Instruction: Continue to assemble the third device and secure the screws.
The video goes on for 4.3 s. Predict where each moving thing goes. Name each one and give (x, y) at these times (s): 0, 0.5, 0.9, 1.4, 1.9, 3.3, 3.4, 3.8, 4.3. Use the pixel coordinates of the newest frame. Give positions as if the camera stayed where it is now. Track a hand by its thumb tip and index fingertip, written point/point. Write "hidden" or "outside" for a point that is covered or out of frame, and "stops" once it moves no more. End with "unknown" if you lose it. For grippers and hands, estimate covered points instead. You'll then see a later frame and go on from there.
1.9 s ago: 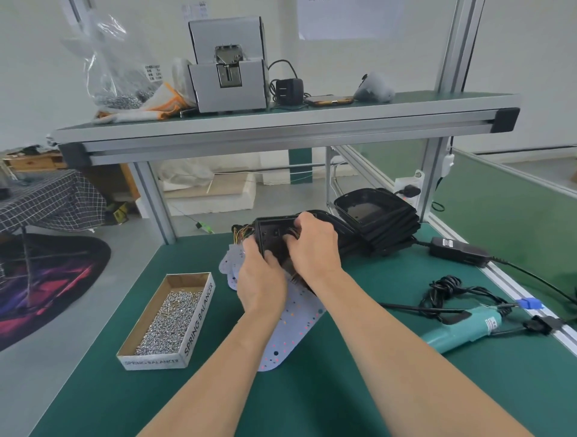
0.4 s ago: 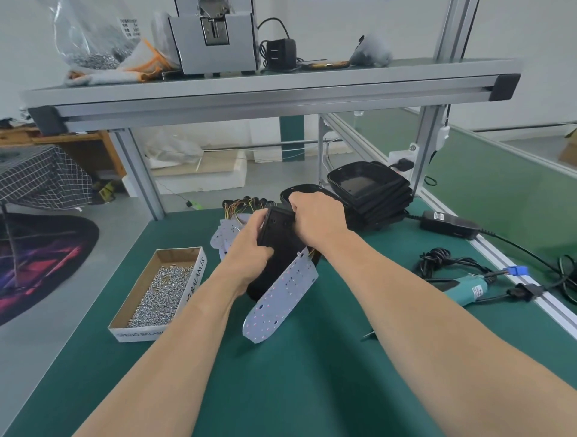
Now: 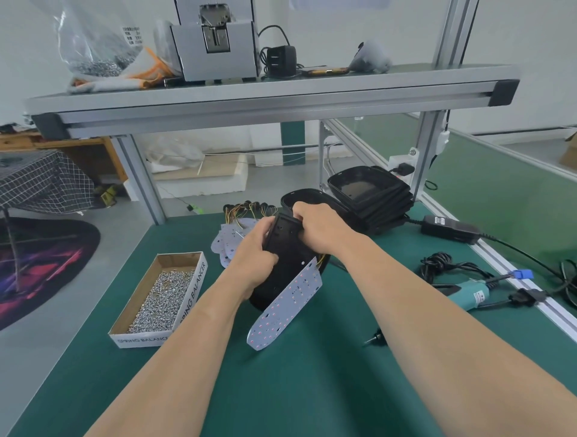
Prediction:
black plastic lamp housing: (284, 259) (278, 251) (275, 242) (267, 242) (270, 284) (278, 284) (281, 288) (279, 296) (280, 288)
white LED circuit board: (286, 305) (276, 302) (268, 297) (272, 290) (269, 260) (280, 285) (282, 289) (279, 297) (280, 289)
left hand: (270, 262)/(285, 224) (264, 259)/(272, 222) (272, 258)/(266, 222) (246, 223)/(252, 229) (228, 218)/(262, 236) (252, 235)/(267, 240) (255, 236)/(270, 241) (268, 256)/(265, 251) (267, 249)/(262, 245)
right hand: (302, 228)/(301, 224) (329, 231)/(311, 220) (309, 288)/(306, 260) (296, 275)/(305, 264) (295, 239)/(299, 232) (290, 264)/(274, 248) (292, 269)/(275, 261) (294, 261)/(283, 256) (295, 238)/(296, 244)

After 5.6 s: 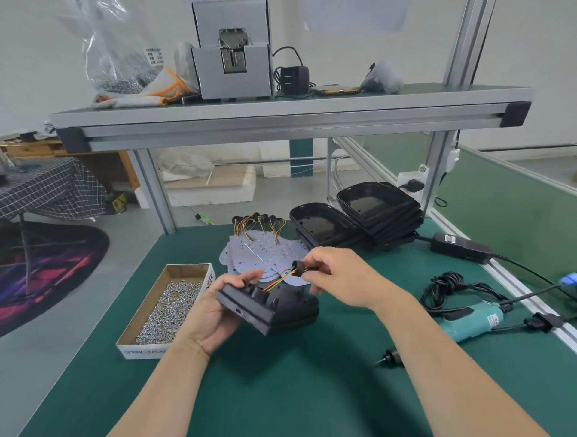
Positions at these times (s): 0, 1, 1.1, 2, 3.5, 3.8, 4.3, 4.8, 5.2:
black plastic lamp housing: (270, 306) (288, 336) (287, 336) (284, 305) (274, 319) (272, 315) (285, 280) (292, 307) (296, 319)
left hand: (246, 287)/(242, 286) (285, 288)/(289, 297) (280, 285)/(284, 295) (282, 298)/(270, 281) (265, 290)/(276, 275) (267, 288)/(276, 272) (275, 264)/(279, 253) (293, 284)/(299, 271) (296, 292)/(301, 278)
right hand: (306, 274)/(305, 274) (281, 276)/(294, 283) (274, 270)/(285, 276) (292, 244)/(288, 254) (276, 302)/(273, 294) (269, 300)/(273, 295) (299, 289)/(295, 270) (302, 276)/(302, 273) (305, 278)/(298, 272)

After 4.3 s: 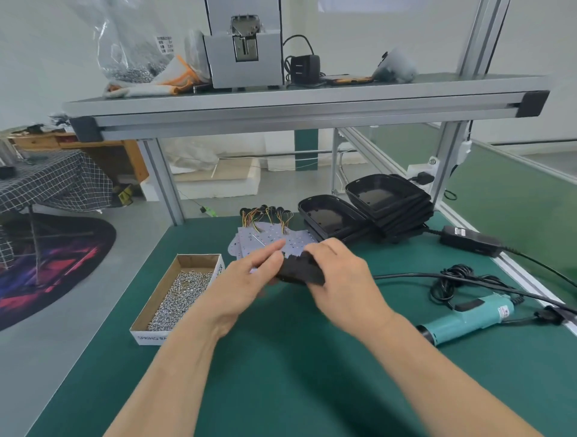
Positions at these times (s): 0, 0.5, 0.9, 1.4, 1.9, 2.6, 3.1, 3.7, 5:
black plastic lamp housing: (297, 269) (305, 296) (308, 308) (302, 301) (306, 310) (304, 310) (305, 310) (307, 309) (310, 317)
white LED circuit board: hidden (303, 300) (308, 308) (303, 303) (305, 312) (305, 312) (305, 312) (308, 312) (310, 318)
teal electric screwdriver: (465, 320) (465, 320) (465, 320) (465, 320) (465, 320) (465, 320) (465, 320) (465, 320) (474, 303)
left hand: (287, 253)/(290, 243) (304, 273)/(311, 261) (307, 282)/(312, 268) (300, 278)/(300, 281) (211, 254)/(220, 259) (182, 284)/(185, 298) (212, 266)/(215, 264) (299, 297)/(292, 298) (303, 304)/(297, 305)
right hand: (310, 279)/(307, 260) (314, 265)/(313, 263) (316, 268)/(309, 262) (324, 268)/(337, 255) (320, 297)/(331, 296) (319, 296)/(329, 294) (319, 296)/(328, 293) (340, 285)/(352, 292) (452, 280)/(443, 284)

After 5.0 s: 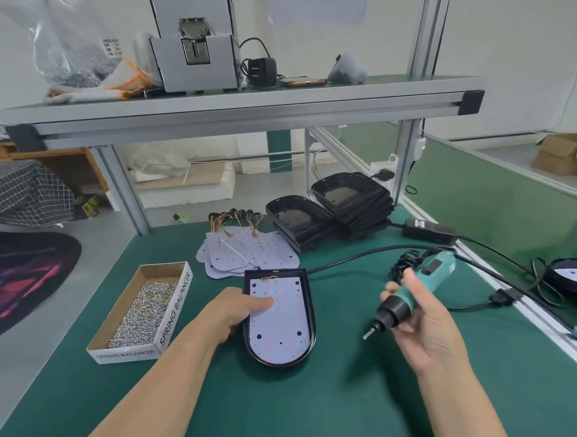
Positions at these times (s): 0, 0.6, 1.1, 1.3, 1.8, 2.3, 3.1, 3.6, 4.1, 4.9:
black plastic lamp housing: (279, 317) (276, 308) (275, 312) (270, 341) stops
white LED circuit board: (279, 319) (275, 310) (275, 313) (273, 341) stops
teal electric screwdriver: (415, 290) (393, 287) (368, 263) (339, 270) (341, 315) (352, 326) (394, 286) (398, 285) (396, 284) (394, 265)
black cable with blue connector: (455, 256) (455, 256) (455, 256) (455, 256) (420, 225) (436, 228) (312, 246) (333, 252) (342, 257) (338, 312)
left hand: (273, 305)/(267, 307) (269, 297)/(265, 299) (268, 290)/(246, 305) (231, 271)/(229, 280) (334, 199)/(334, 199) (389, 223)/(377, 230) (325, 250)/(349, 260) (350, 268)/(361, 287) (355, 278)/(360, 290) (322, 278)/(331, 273)
right hand: (407, 270)/(401, 274) (406, 249)/(376, 249) (375, 226)/(362, 229) (327, 239)/(321, 247) (312, 294)/(313, 306) (320, 295)/(318, 306) (397, 251)/(386, 259) (403, 249)/(392, 256) (399, 250)/(391, 257) (396, 231)/(394, 242)

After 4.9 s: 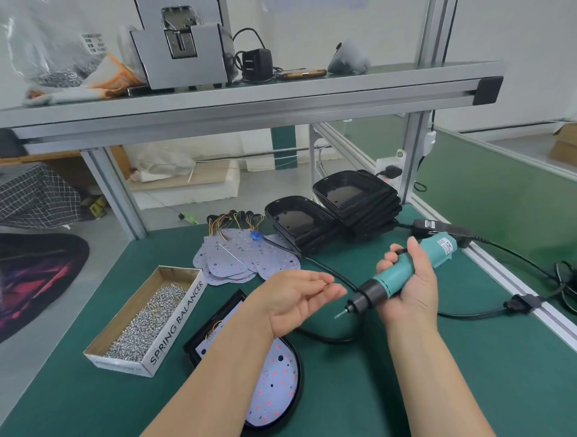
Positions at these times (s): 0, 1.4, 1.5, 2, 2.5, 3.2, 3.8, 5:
black plastic lamp housing: (269, 374) (269, 374) (269, 374) (269, 374) (244, 365) (291, 351) stops
white LED circuit board: (271, 377) (271, 377) (271, 377) (271, 377) (245, 367) (289, 354) stops
teal electric screwdriver: (401, 273) (393, 239) (392, 239) (388, 233) (378, 229) (377, 225) (353, 234) (341, 236)
left hand: (322, 288)/(332, 283) (304, 290)/(311, 283) (303, 290)/(309, 283) (251, 274)/(250, 279) (210, 326)/(185, 359) (278, 325)/(276, 321) stops
right hand: (403, 236)/(401, 248) (382, 213)/(383, 224) (381, 213)/(382, 225) (376, 205)/(378, 217) (363, 202)/(366, 212) (355, 204)/(361, 217) (330, 217)/(337, 229) (318, 223)/(327, 235)

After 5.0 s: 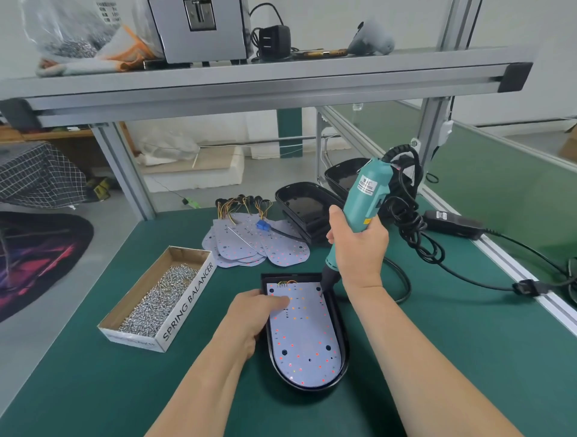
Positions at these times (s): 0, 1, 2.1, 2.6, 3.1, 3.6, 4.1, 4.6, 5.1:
black plastic lamp housing: (304, 331) (300, 345) (300, 345) (300, 345) (300, 345) (300, 345) (300, 345) (308, 335) (307, 336)
white LED circuit board: (304, 333) (301, 348) (301, 348) (301, 348) (301, 348) (301, 348) (301, 348) (307, 338) (305, 339)
teal electric screwdriver: (357, 221) (391, 223) (386, 220) (394, 234) (400, 226) (403, 228) (405, 221) (371, 244) (350, 262)
left hand: (287, 305)/(284, 302) (259, 307)/(269, 292) (289, 301)/(292, 292) (294, 290)/(296, 288) (296, 290)/(300, 299) (302, 287)/(304, 299) (245, 267)/(249, 299) (298, 315)/(291, 313) (298, 318)/(294, 310)
right hand: (334, 207)/(342, 219) (363, 201)/(371, 216) (362, 194)/(369, 208) (385, 203)/(382, 219) (380, 198)/(381, 211) (385, 200)/(385, 213) (385, 194)/(387, 206) (342, 226)/(349, 241) (322, 244)/(329, 262)

